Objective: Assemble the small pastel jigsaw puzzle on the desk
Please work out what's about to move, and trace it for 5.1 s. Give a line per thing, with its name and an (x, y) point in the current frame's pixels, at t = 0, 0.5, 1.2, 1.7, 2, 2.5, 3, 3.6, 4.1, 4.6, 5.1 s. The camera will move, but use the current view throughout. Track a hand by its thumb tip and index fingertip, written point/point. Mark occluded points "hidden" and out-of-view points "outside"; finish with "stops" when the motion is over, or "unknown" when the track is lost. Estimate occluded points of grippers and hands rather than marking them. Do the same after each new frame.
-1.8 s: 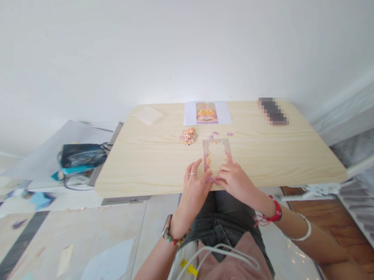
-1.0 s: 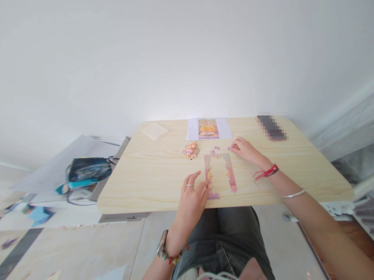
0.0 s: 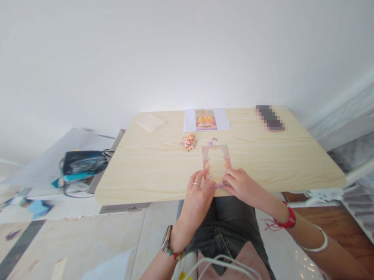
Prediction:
purple puzzle edge piece: (210, 143) (210, 143) (210, 143) (210, 143) (210, 142) (210, 141) (226, 177) (226, 185) stops
right hand: (224, 187)/(225, 187) (222, 188)/(224, 187) (225, 166)/(224, 167) (211, 143)/(209, 142) (210, 140)/(212, 142) (211, 140)/(211, 141) (227, 177)/(228, 176) (228, 185)/(229, 184) (227, 187)/(229, 186) (226, 185)/(228, 189) (228, 156)/(224, 157)

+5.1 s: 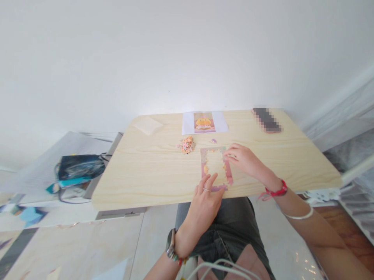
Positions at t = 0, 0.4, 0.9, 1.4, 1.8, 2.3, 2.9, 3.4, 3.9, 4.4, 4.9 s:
purple puzzle corner piece: (214, 141) (213, 141) (217, 140) (222, 147) (232, 185) (231, 186) stops
left hand: (216, 197)/(225, 190) (215, 197)/(224, 191) (216, 197)/(224, 190) (217, 197)/(225, 191) (218, 198)/(226, 190) (218, 197)/(228, 189) (220, 197)/(229, 188) (221, 196)/(230, 187) (210, 187)/(213, 171) (204, 180)/(205, 162) (203, 184)/(206, 164)
right hand: (227, 158)/(223, 159) (214, 142)/(212, 142) (220, 140)/(216, 139) (225, 149)/(223, 149) (233, 189)/(231, 185) (232, 188)/(229, 183) (234, 188)/(232, 186) (236, 189)/(233, 189) (233, 180)/(231, 164) (228, 182)/(221, 154) (228, 185)/(221, 155)

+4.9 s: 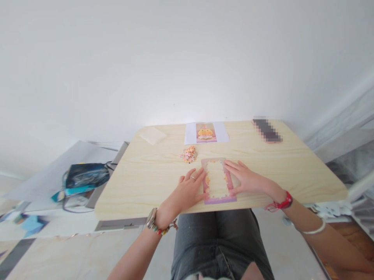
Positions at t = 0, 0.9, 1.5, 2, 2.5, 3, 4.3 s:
pile of loose pastel puzzle pieces: (190, 154) (191, 153) (205, 151) (207, 152) stops
left hand: (205, 194)/(207, 174) (191, 156)/(193, 153) (202, 155)/(207, 150) (200, 155)/(205, 147) (198, 159)/(202, 151) (199, 160)/(205, 152) (201, 165)/(204, 153)
right hand: (230, 195)/(222, 165) (195, 158)/(188, 152) (212, 152)/(205, 153) (215, 155)/(208, 153) (214, 153)/(207, 151) (213, 153)/(204, 151) (222, 157)/(212, 155)

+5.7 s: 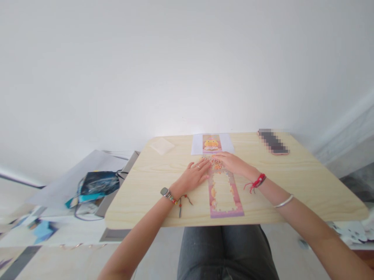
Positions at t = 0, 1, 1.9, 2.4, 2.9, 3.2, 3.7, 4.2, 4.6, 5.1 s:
left hand: (209, 177)/(213, 165) (211, 189)/(212, 175) (211, 190)/(212, 176) (210, 187)/(211, 174) (194, 168)/(196, 163) (195, 167)/(198, 163) (197, 162)/(199, 159) (208, 167)/(212, 164) stops
right hand: (222, 162)/(211, 159) (233, 164)/(231, 161) (232, 172)/(227, 170) (232, 174)/(227, 173) (217, 161)/(216, 162) (221, 157)/(218, 158) (223, 161)/(220, 160) (224, 161)/(222, 160) (224, 162)/(224, 162) (226, 159)/(225, 160)

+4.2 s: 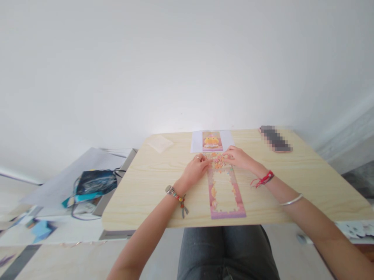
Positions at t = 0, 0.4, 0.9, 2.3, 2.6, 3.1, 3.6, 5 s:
pile of loose pastel puzzle pieces: (216, 162) (218, 162) (218, 162) (211, 161) (208, 162) (210, 162) (218, 160) (218, 160)
small grayish puzzle piece: hidden hidden hidden hidden hidden hidden (205, 154) (226, 160)
left hand: (208, 166)/(213, 162) (211, 167)/(216, 161) (210, 168)/(215, 162) (195, 165)/(204, 162) (195, 165)/(202, 162) (191, 162)/(198, 159) (191, 162)/(196, 158) (222, 167)/(223, 159)
right hand: (225, 159)/(223, 158) (225, 160)/(225, 160) (227, 157)/(225, 158) (219, 157)/(217, 158) (210, 160)/(209, 161) (209, 153)/(207, 154) (204, 156)/(205, 155) (226, 159)/(225, 162)

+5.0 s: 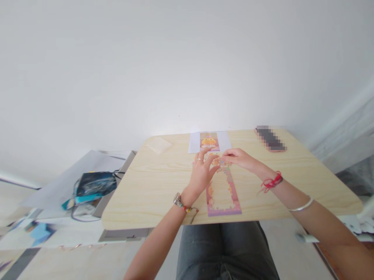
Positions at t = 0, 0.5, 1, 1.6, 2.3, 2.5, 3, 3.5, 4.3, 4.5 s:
small grayish puzzle piece: (222, 159) (223, 162) (223, 170) (222, 171) (223, 171) (223, 171) (223, 171) (223, 171) hidden hidden
small pastel puzzle piece: hidden hidden hidden hidden hidden hidden hidden (230, 162) (225, 171) (221, 173)
left hand: (218, 166)/(219, 159) (218, 169)/(219, 164) (220, 174)/(221, 171) (220, 173)/(221, 173) (220, 173)/(221, 175) (220, 174)/(220, 176) (217, 171)/(220, 169) (201, 167)/(204, 164) (213, 178)/(214, 177) (216, 178)/(217, 179)
right hand: (222, 159)/(221, 162) (225, 166)/(222, 161) (226, 173)/(224, 172) (226, 174)/(224, 173) (227, 176)/(225, 176) (229, 176)/(227, 176) (237, 165)/(233, 166) (232, 166)/(232, 167) (229, 173)/(229, 173) (223, 178)/(224, 178)

